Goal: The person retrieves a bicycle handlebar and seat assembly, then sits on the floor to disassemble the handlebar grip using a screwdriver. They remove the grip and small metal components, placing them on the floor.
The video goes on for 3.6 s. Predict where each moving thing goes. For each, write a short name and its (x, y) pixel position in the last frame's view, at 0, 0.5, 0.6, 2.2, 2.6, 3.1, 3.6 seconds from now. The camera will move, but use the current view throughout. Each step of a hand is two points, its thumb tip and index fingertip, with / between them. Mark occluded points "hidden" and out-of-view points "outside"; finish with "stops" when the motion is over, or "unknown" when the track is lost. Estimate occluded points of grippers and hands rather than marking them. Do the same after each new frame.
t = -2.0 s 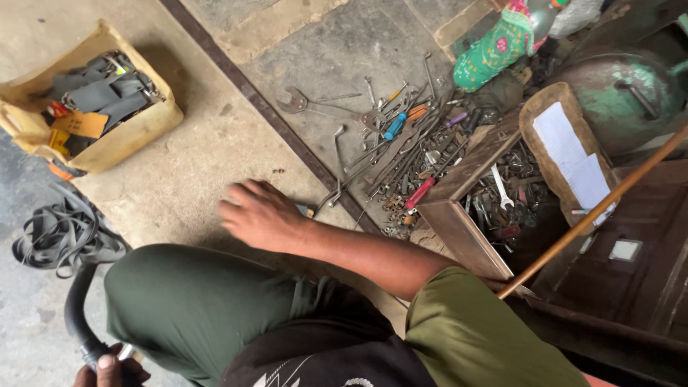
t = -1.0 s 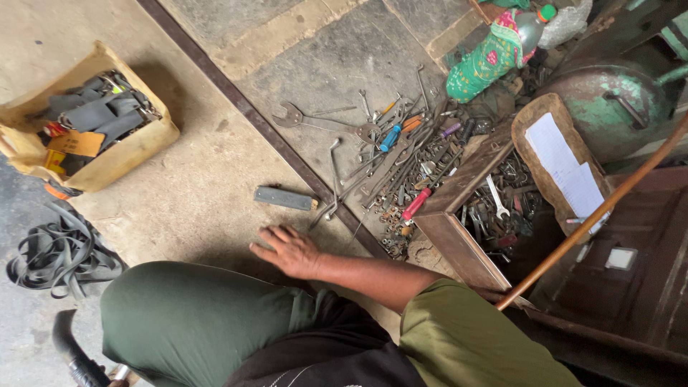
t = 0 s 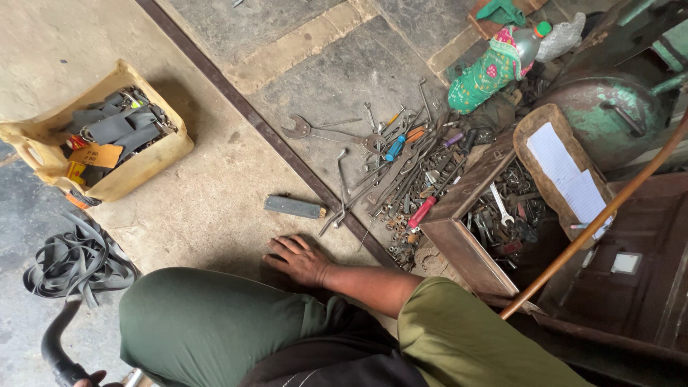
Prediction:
black handlebar with chrome stem: (67, 368) (71, 367) (71, 369) (77, 367) outside outside outside
left hand: (102, 343)/(108, 351) (103, 346)/(108, 354) (104, 347)/(109, 355) (126, 344)/(132, 349) (126, 363)/(134, 368) outside outside
right hand: (287, 266)/(264, 256) (287, 268)/(264, 257) (287, 268)/(264, 257) (288, 268)/(266, 257) (297, 268)/(272, 257) (300, 272)/(285, 252) (255, 311)/(245, 291)

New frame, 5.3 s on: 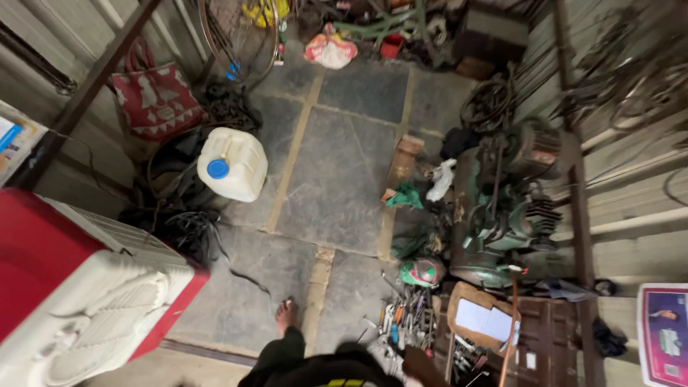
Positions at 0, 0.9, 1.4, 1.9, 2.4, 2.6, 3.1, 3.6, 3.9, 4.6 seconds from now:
black handlebar with chrome stem: hidden (419, 159) (420, 114) (452, 21) hidden hidden hidden hidden hidden hidden
left hand: (201, 349)/(196, 349) (279, 173)/(273, 176) (290, 67)/(288, 72) (314, 59)/(310, 66) (324, 53)/(319, 60) (311, 66)/(305, 74) (291, 89)/(289, 98) (361, 94)/(349, 110) (371, 100)/(355, 117) (346, 85)/(333, 103)
right hand: (404, 355)/(403, 353) (421, 162)/(422, 164) (421, 112)/(421, 120) (450, 16)/(451, 27) (408, 33)/(408, 41) (384, 46)/(385, 52) (355, 14)/(354, 17) (328, 35)/(328, 36) (328, 11)/(322, 10) (333, 30)/(327, 18)

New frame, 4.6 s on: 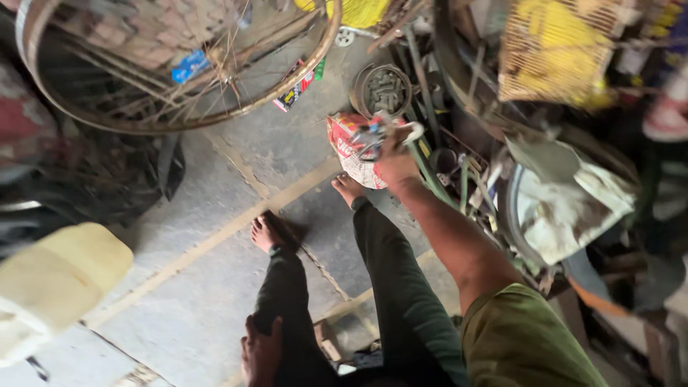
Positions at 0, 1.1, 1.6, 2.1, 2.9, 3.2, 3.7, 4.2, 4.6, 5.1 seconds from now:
black handlebar with chrome stem: hidden hidden hidden outside (366, 325) hidden hidden hidden hidden hidden
white bicycle seat with red-tipped bars: (378, 137) (338, 337) (352, 386) (363, 381) outside (332, 384) (299, 324) (301, 313) (307, 312) (320, 311)
black forked bar with pale green plastic: hidden hidden hidden hidden hidden hidden (491, 251) (494, 247) (521, 277) (469, 312)
left hand: (279, 320)/(246, 317) (298, 346)/(294, 338) outside outside (372, 312)/(370, 303) (395, 286)/(392, 274) (464, 262)/(473, 252) (482, 262)/(483, 258) (497, 283)/(500, 284) (476, 301)/(483, 303)
right hand: (386, 156)/(397, 132) outside outside (344, 386)/(325, 375) outside (317, 375)/(326, 375) (294, 318)/(285, 320) (298, 308)/(291, 310) (296, 308)/(298, 311) (320, 313)/(305, 307)

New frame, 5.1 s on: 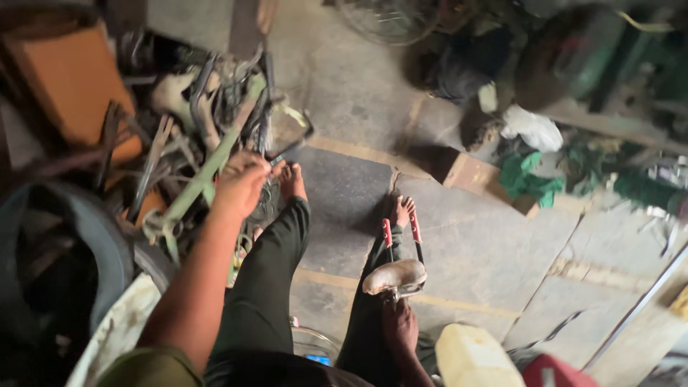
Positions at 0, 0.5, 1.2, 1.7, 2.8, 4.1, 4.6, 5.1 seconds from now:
white bicycle seat with red-tipped bars: (394, 277) (408, 296) outside outside (668, 330) (657, 278) stops
black forked bar with pale green plastic: (285, 140) (455, 241) (504, 228) (548, 221) (618, 285) (651, 252) stops
low wooden stool: (484, 180) (484, 180) (484, 180) (484, 180) (484, 180) (484, 180) (456, 164) (518, 180)
bright green rag: (529, 180) (529, 180) (529, 180) (529, 180) (529, 180) (529, 180) (529, 180) (579, 152)
left hand: (264, 168)/(258, 164) (399, 240)/(404, 238) (501, 235)/(504, 237) (572, 225)/(569, 227) (612, 311)/(609, 311) (526, 207)/(521, 187) (486, 185)/(475, 174) (558, 171)/(540, 164)
right hand: (388, 301)/(395, 299) (375, 303)/(379, 305) (439, 362)/(429, 365) (523, 373)/(512, 381) (628, 336)/(627, 338) (576, 255)/(575, 253) (584, 261)/(584, 257) (595, 257)/(596, 252)

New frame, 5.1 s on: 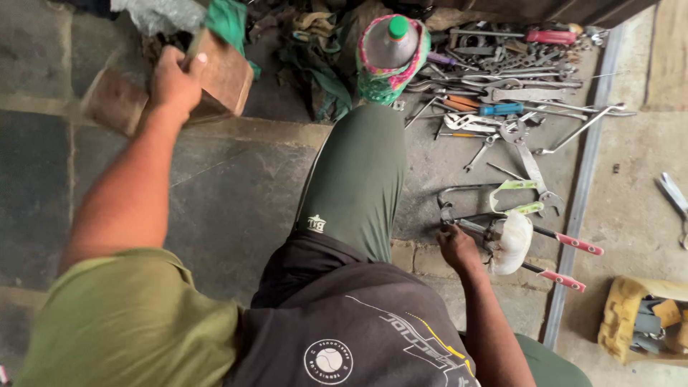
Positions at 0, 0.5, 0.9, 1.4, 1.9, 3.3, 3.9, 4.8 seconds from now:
white bicycle seat with red-tipped bars: (512, 242) (512, 242) (512, 242) (512, 242) (512, 242) (512, 242) (515, 235) (514, 304)
black forked bar with pale green plastic: (492, 200) (492, 200) (492, 200) (492, 200) (492, 200) (492, 200) (492, 200) (475, 199)
low wooden stool: (172, 91) (179, 172) (242, 235) (255, 200) (239, 170) hidden (228, 126) (228, 126)
bright green rag: (228, 27) (232, 50) stops
left hand: (209, 60)/(189, 60) (188, 131)/(181, 128) (252, 164)/(249, 181) (262, 145)/(259, 141) (266, 204)/(276, 196) (257, 61)/(261, 60) (418, 211)/(433, 192) (427, 213)/(427, 208)
right hand: (436, 231)/(442, 226) (444, 234)/(450, 231) (436, 235)/(442, 230) (430, 243)/(436, 240) (401, 263)/(406, 262) (439, 215)/(457, 216) (478, 239)/(524, 243) (526, 326)/(537, 321)

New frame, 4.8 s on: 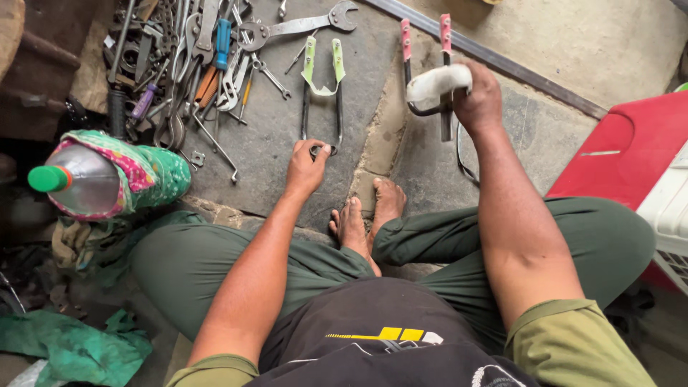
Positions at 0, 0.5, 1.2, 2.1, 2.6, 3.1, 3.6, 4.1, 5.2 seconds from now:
white bicycle seat with red-tipped bars: (439, 85) (447, 112) stops
black forked bar with pale green plastic: (323, 95) (326, 103) (305, 125) (328, 150) (325, 153) (328, 140) (333, 132) (325, 139) (338, 175)
left hand: (328, 148)/(323, 146) (306, 149)/(306, 135) (303, 127)/(271, 114) (323, 131)/(317, 142) (324, 132)/(319, 141) (313, 141)/(316, 135) (313, 132)/(314, 130) (314, 128)/(318, 128) (340, 143)/(335, 144)
right hand: (463, 76)/(460, 64) (524, 82)/(522, 66) (342, 176)/(345, 157) (334, 126)/(335, 119) (332, 125)/(331, 113) (343, 129)/(341, 99) (326, 149)/(348, 133) (332, 140)/(333, 131) (356, 151)/(360, 147)

